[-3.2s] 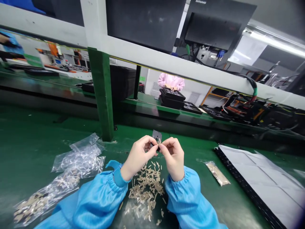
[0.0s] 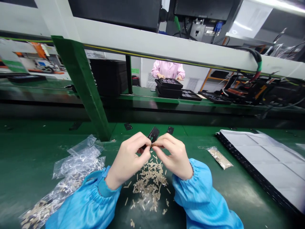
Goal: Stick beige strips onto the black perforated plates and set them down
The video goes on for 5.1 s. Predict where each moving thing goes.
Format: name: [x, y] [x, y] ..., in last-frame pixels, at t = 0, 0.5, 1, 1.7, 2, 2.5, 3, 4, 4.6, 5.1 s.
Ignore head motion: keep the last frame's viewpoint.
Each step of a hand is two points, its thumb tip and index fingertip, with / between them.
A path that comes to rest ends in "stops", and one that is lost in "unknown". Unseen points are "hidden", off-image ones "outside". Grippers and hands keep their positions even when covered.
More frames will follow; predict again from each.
black perforated plate: [153, 135] [151, 135] [153, 136] [149, 145] [152, 146] [150, 133] [150, 135] stops
small beige-backed strip: [152, 145] [151, 144] [152, 145] [149, 145] [153, 147] [158, 140] [157, 141] [157, 143] stops
left hand: [147, 146]/[151, 151] [145, 142]/[148, 147] [147, 146]/[150, 150] [147, 146]/[145, 149] [150, 144]/[150, 149] [150, 144]/[149, 130] stops
right hand: [155, 146]/[152, 148] [157, 144]/[154, 146] [155, 146]/[152, 148] [156, 147]/[153, 150] [158, 146]/[156, 150] [162, 140]/[162, 144] [160, 142]/[161, 147] [160, 144]/[161, 148] stops

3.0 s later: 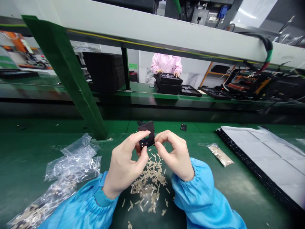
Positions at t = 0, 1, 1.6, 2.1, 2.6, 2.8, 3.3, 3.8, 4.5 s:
black perforated plate: [147, 134] [146, 135] [146, 136] [146, 136] [146, 136] [147, 137] [149, 139] [152, 141] [153, 143]
small beige-backed strip: [155, 141] [155, 143] [155, 144] [156, 145] [157, 148] [157, 151] [157, 153] hidden hidden
left hand: [144, 148]/[149, 133] [144, 149]/[146, 132] [144, 150]/[147, 133] [144, 147]/[146, 131] [145, 147]/[146, 130] [144, 147]/[143, 130] [146, 149]/[144, 130] [151, 151]/[147, 146] [151, 154]/[148, 149]
right hand: [158, 143]/[159, 148] [158, 144]/[159, 149] [156, 144]/[159, 148] [157, 145]/[159, 149] [158, 146]/[161, 150] [158, 149]/[161, 154] [157, 148]/[160, 156] [157, 151]/[161, 158] [145, 163]/[153, 154]

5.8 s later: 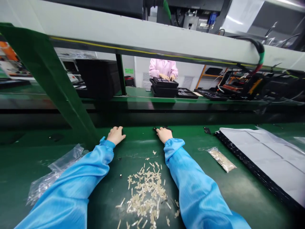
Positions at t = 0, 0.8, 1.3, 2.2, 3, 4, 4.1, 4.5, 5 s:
black perforated plate: [156, 130] [179, 135] stops
black perforated plate: hidden [122, 130] [135, 135] [143, 138] [144, 141] [146, 141] [146, 141] [140, 140] [144, 153]
small beige-backed strip: hidden hidden [140, 140] [145, 147] [143, 146] [144, 151] [144, 151] [139, 146] [145, 157]
left hand: [125, 134]/[123, 129] [125, 134]/[123, 131] [131, 138]/[133, 138] [142, 148]/[144, 151] [139, 149]/[140, 154] [140, 152]/[143, 157] [140, 153]/[143, 156] [135, 147]/[136, 152] [144, 155]/[141, 161]
right hand: [157, 134]/[158, 131] [121, 160]/[121, 158] [140, 140]/[138, 140] [148, 149]/[144, 149] [153, 151]/[152, 156] [146, 151]/[145, 151] [147, 151]/[145, 152] [152, 151]/[154, 157] [153, 154]/[147, 158]

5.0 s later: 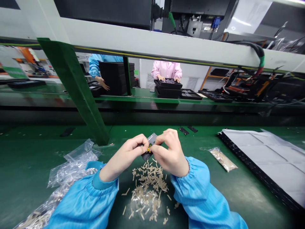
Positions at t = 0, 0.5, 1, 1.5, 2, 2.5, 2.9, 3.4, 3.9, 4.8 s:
black perforated plate: [149, 146] [143, 135] [146, 140] [145, 140] [144, 141] [145, 141] [145, 141] [147, 139] [151, 141] [153, 143]
small beige-backed strip: [149, 149] [154, 143] [155, 146] [154, 147] [154, 148] [155, 148] [155, 148] [155, 150] [156, 153] hidden
left hand: [148, 148]/[146, 152] [144, 145]/[146, 138] [145, 150]/[149, 143] [144, 150]/[149, 143] [143, 149]/[148, 143] [144, 151]/[148, 144] [144, 152]/[148, 144] [145, 151]/[147, 142] [145, 150]/[145, 144] [153, 151]/[150, 141]
right hand: [156, 147]/[151, 150] [158, 143]/[158, 147] [159, 147]/[160, 152] [157, 149]/[156, 154] [157, 148]/[158, 152] [157, 149]/[159, 153] [157, 149]/[159, 153] [158, 150]/[159, 154] [158, 154]/[161, 159] [158, 153]/[159, 160]

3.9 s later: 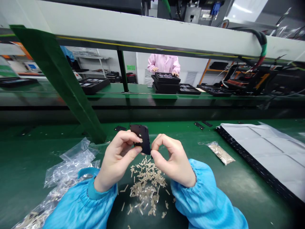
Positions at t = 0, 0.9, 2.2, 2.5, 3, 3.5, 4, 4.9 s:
black perforated plate: [142, 139] [145, 141] [142, 140] [142, 139] [162, 125] [171, 125] stops
black perforated plate: [120, 128] [120, 128] [120, 128] [120, 128] [120, 128] [116, 127] [112, 126] hidden
left hand: [140, 147]/[139, 142] [147, 149]/[144, 139] [143, 150]/[138, 144] [144, 151]/[141, 145] [134, 128]/[134, 126] unknown
right hand: [153, 152]/[156, 156] [152, 151]/[154, 157] [152, 158]/[157, 164] [151, 152]/[158, 160] [162, 127]/[164, 127] [130, 164]/[131, 160] [124, 168]/[124, 165] [152, 135]/[153, 131]

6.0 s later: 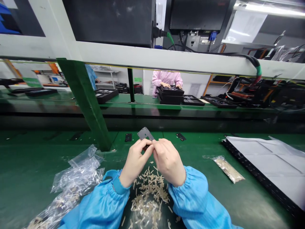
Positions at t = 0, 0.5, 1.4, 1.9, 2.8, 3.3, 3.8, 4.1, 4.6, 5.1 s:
black perforated plate: [146, 136] [156, 128] [153, 148] [151, 149] [154, 141] [152, 140] [154, 143] [151, 139] [155, 140] [154, 142]
small beige-backed strip: [152, 142] [152, 142] [155, 152] [155, 152] [157, 152] [152, 150] [156, 157] [156, 150] [158, 153] [157, 155]
left hand: [153, 145]/[155, 148] [151, 145]/[154, 148] [152, 155]/[155, 159] [153, 155]/[156, 159] [151, 154]/[155, 158] [148, 149]/[148, 155] [152, 154]/[152, 162] [152, 151]/[153, 158] [152, 153]/[155, 161] [152, 155]/[154, 162]
right hand: [155, 150]/[149, 143] [157, 150]/[152, 142] [159, 155]/[157, 148] [159, 155]/[155, 149] [159, 153]/[158, 156] [162, 154]/[162, 161] [163, 156]/[158, 159] [165, 149]/[165, 152] [164, 152]/[165, 156] [164, 155]/[163, 158]

